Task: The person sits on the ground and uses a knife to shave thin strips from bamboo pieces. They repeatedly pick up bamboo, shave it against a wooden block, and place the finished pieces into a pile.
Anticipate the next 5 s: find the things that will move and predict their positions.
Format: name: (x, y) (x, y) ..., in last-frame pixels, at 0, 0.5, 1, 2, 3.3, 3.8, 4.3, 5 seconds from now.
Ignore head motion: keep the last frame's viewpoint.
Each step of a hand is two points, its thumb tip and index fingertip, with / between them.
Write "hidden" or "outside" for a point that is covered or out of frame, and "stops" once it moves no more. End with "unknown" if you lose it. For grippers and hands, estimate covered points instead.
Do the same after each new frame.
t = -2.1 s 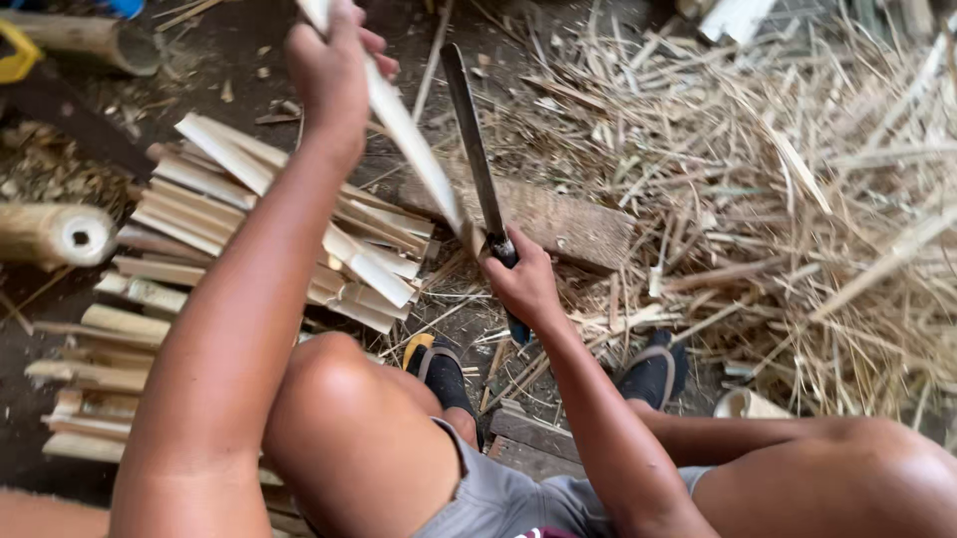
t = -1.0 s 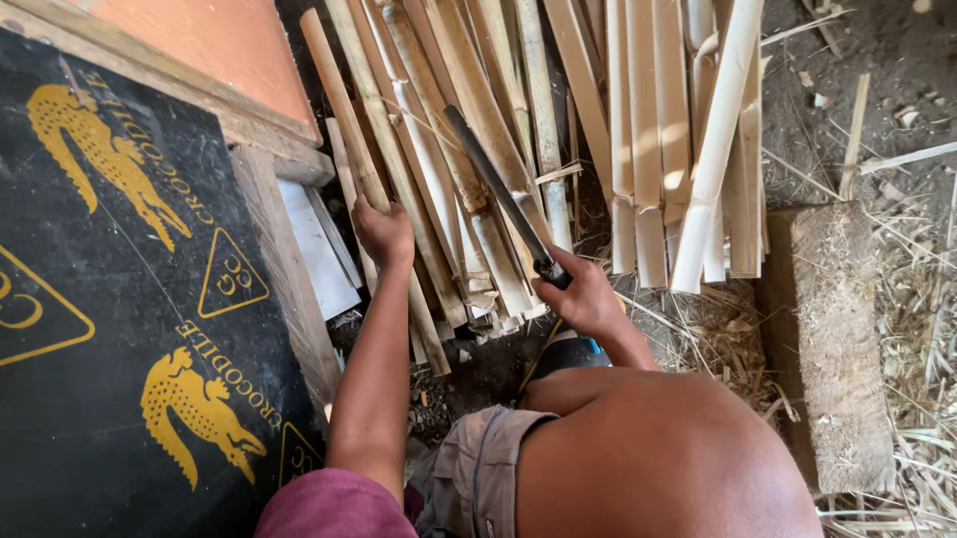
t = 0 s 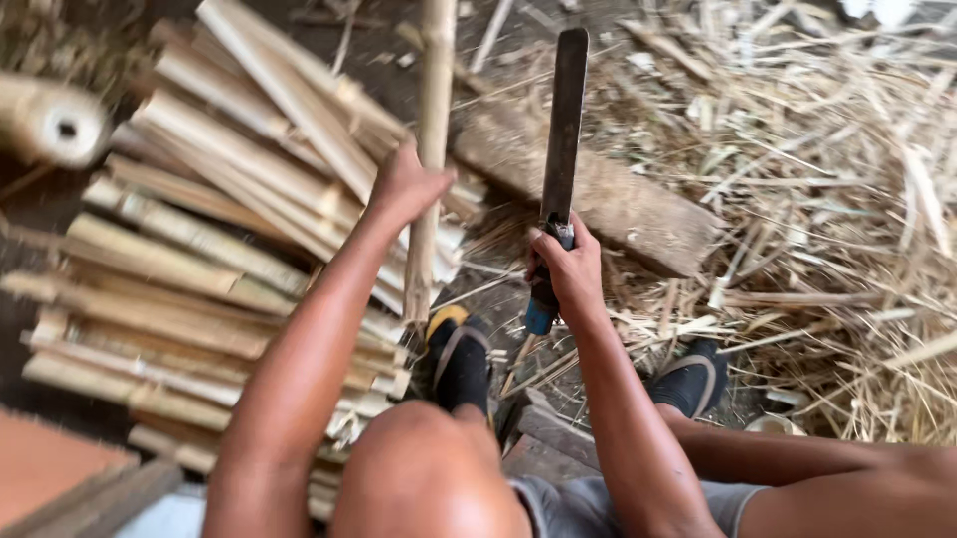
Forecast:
long knife with blue handle end: (561, 164) (776, 250) (914, 328) outside (279, 366) (422, 264) (706, 251) (703, 293)
long narrow bamboo slat: (431, 149) (920, 199) outside outside hidden hidden outside outside
wide curved bamboo slat with node: hidden hidden hidden hidden (192, 370) (204, 259) (639, 143) (808, 167)
left hand: (453, 169)/(432, 150) (608, 250)/(595, 242) (679, 260)/(655, 267) (872, 421)/(884, 403) (192, 367)/(168, 390) (261, 247)/(280, 248) (658, 78)/(664, 116) outside
right hand: (533, 236)/(539, 233) (712, 281)/(719, 278) (831, 347)/(833, 344) outside (341, 422)/(342, 369) (457, 348)/(463, 294) (679, 349)/(707, 301) (694, 373)/(705, 345)

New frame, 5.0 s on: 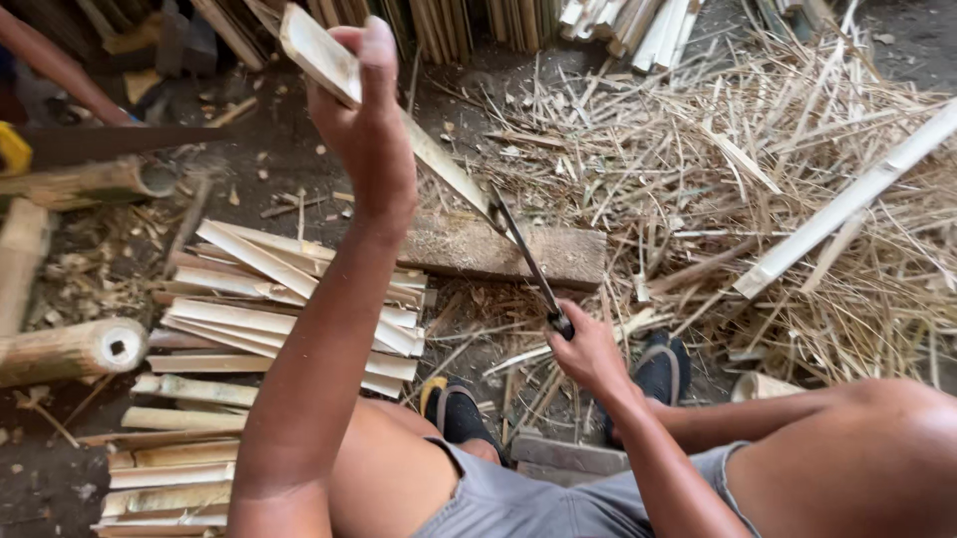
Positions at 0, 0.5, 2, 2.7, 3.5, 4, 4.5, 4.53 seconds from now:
long knife with blue handle end: (526, 257) (554, 272) (492, 248) (490, 255) (486, 214) (476, 189) (478, 214) (472, 228)
wide curved bamboo slat with node: (411, 138) (426, 162) (398, 175) (367, 169) (408, 175) (429, 177) (406, 178) (405, 177)
left hand: (377, 24)/(368, 22) (366, 60)/(390, 69) (335, 135)/(320, 107) (262, 100)/(288, 108) (312, 119)/(347, 137) (349, 146)/(367, 170) (292, 109)/(324, 135) (295, 112)/(327, 139)
right hand: (549, 321)/(554, 296) (559, 323)/(568, 303) (516, 304)/(522, 280) (513, 307)/(520, 298) (525, 309)/(534, 294) (497, 282)/(514, 258) (511, 300)/(512, 288) (504, 297)/(507, 283)

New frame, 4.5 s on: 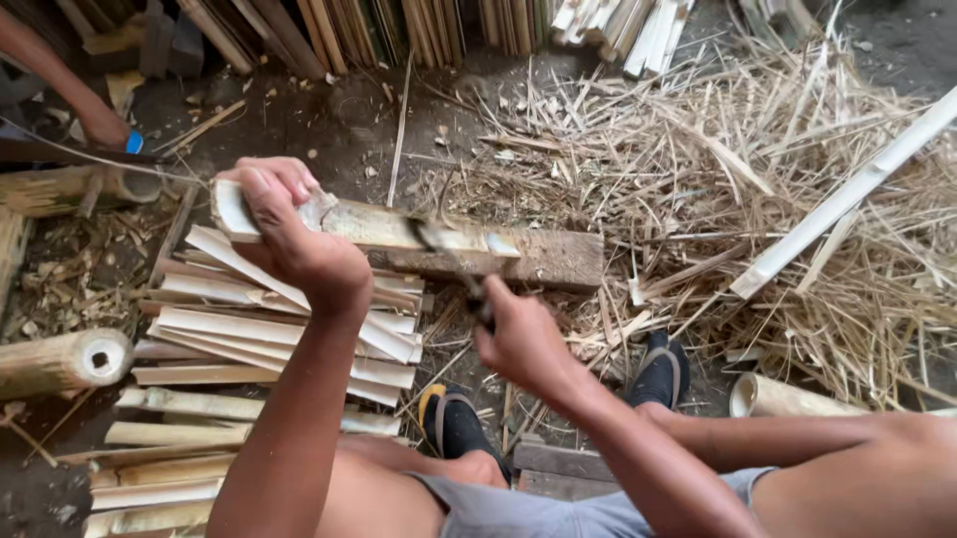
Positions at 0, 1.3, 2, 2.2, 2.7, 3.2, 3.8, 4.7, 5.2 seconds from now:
long knife with blue handle end: (452, 257) (529, 261) (422, 265) (511, 252) (534, 254) (499, 244) (492, 267) (521, 274) (449, 237)
wide curved bamboo slat with node: (374, 226) (348, 212) (376, 245) (359, 235) (344, 225) (337, 224) (346, 220) (366, 213) (371, 199)
left hand: (247, 173)/(286, 194) (161, 167)/(257, 167) (196, 206)/(301, 237) (164, 202)/(272, 225) (111, 183)/(224, 208) (123, 187)/(233, 194) (280, 185)/(253, 165) (311, 154)/(278, 161) (323, 156)/(276, 153)
right hand: (490, 325)/(492, 310) (550, 311)/(554, 285) (500, 355)/(485, 298) (535, 321)/(530, 280) (537, 300)/(549, 280) (512, 306)/(510, 263) (535, 339)/(527, 299) (545, 322)/(541, 298) (507, 320)/(498, 269)

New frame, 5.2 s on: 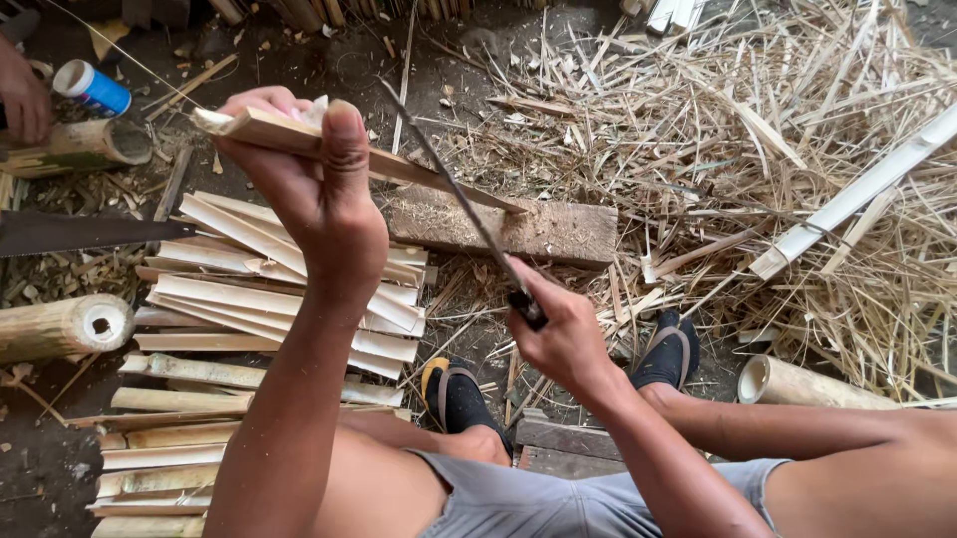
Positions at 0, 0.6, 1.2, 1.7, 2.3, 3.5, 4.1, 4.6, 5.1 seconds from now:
long knife with blue handle end: (464, 206) (545, 234) (566, 258) (568, 261) (429, 215) (509, 218) (490, 243) (532, 234) (524, 240)
wide curved bamboo slat with node: (381, 163) (352, 162) (475, 319) (399, 123) (378, 180) (372, 186) (376, 178) (380, 177) (395, 189)
left hand: (329, 112)/(277, 108) (246, 93)/(210, 92) (490, 197)/(521, 243) (468, 142)/(480, 129) (157, 106)/(256, 149) (237, 97)/(287, 128) (224, 101)/(275, 159) (239, 80)/(278, 126) (297, 71)/(295, 42)
right hand: (521, 296)/(514, 242) (555, 288)/(558, 266) (575, 306)/(574, 306) (574, 321)/(575, 320) (496, 306)/(497, 288) (533, 290)/(535, 274) (510, 299)/(521, 283) (540, 291)/(546, 277) (542, 282)/(548, 269)

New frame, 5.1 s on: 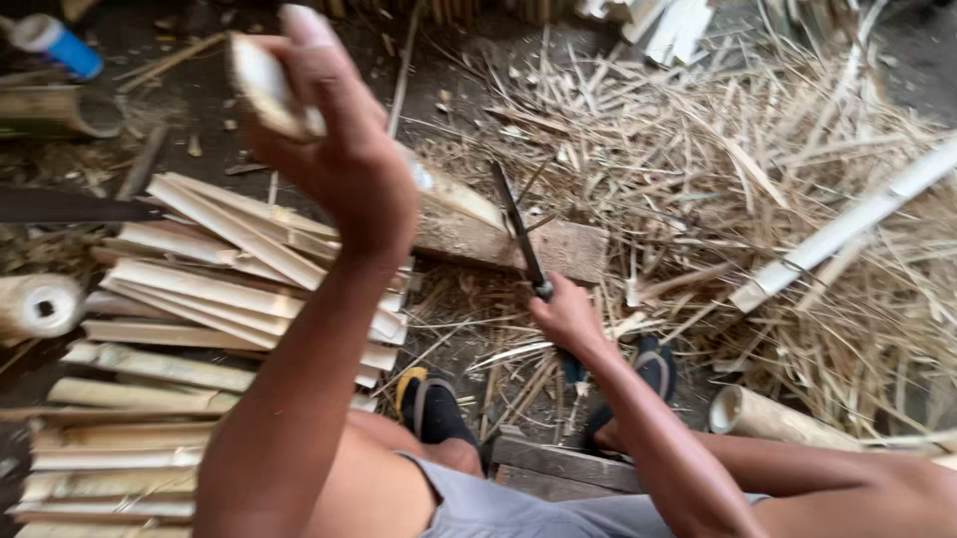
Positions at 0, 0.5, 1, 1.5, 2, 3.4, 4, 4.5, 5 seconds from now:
long knife with blue handle end: (522, 239) (534, 229) (547, 244) (539, 259) (419, 191) (528, 246) (531, 216) (547, 195) (547, 188)
wide curved bamboo slat with node: (411, 172) (402, 130) (392, 141) (358, 163) (375, 154) (356, 105) (354, 103) (439, 151) (685, 380)
left hand: (322, 32)/(320, 0) (384, 25)/(397, 43) (267, 37)/(312, 86) (161, 77)/(233, 68) (220, 57)/(278, 135) (290, 24)/(252, 26) (283, 25)/(168, 1) (526, 196)/(529, 197) (590, 243)/(600, 199)
right hand: (536, 282)/(543, 270) (542, 304)/(549, 297) (551, 304)/(559, 292) (538, 314)/(546, 305) (502, 313)/(507, 288) (528, 303)/(529, 285) (537, 293)/(538, 275) (536, 258)/(569, 203) (533, 246)/(542, 245)

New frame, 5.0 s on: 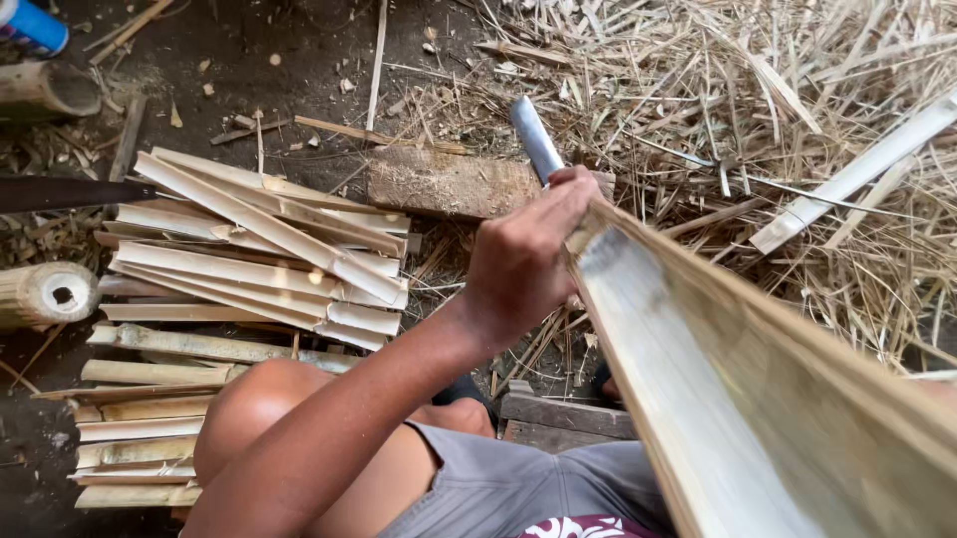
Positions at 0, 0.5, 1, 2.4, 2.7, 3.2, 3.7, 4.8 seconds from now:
long knife with blue handle end: (541, 152) (549, 139) (534, 144) (550, 175) (551, 188) (548, 195) (543, 146) (566, 149)
wide curved bamboo slat with node: (695, 351) (733, 349) (704, 353) (683, 389) (669, 394) (661, 395) (698, 358) (390, 35)
left hand: (587, 214)/(594, 165) (582, 242)/(596, 181) (587, 245)/(591, 195) (597, 296)/(598, 259) (602, 304)/(600, 269) (600, 312)/(597, 280) (592, 250)/(596, 213) (555, 129)/(552, 124)
right hand: (530, 217)/(539, 215) (527, 232)/(536, 230) (527, 232)/(535, 230) (515, 226)/(523, 220) (517, 215)/(525, 208) (525, 204)/(533, 197) (524, 216)/(531, 207) (552, 207)/(593, 169)

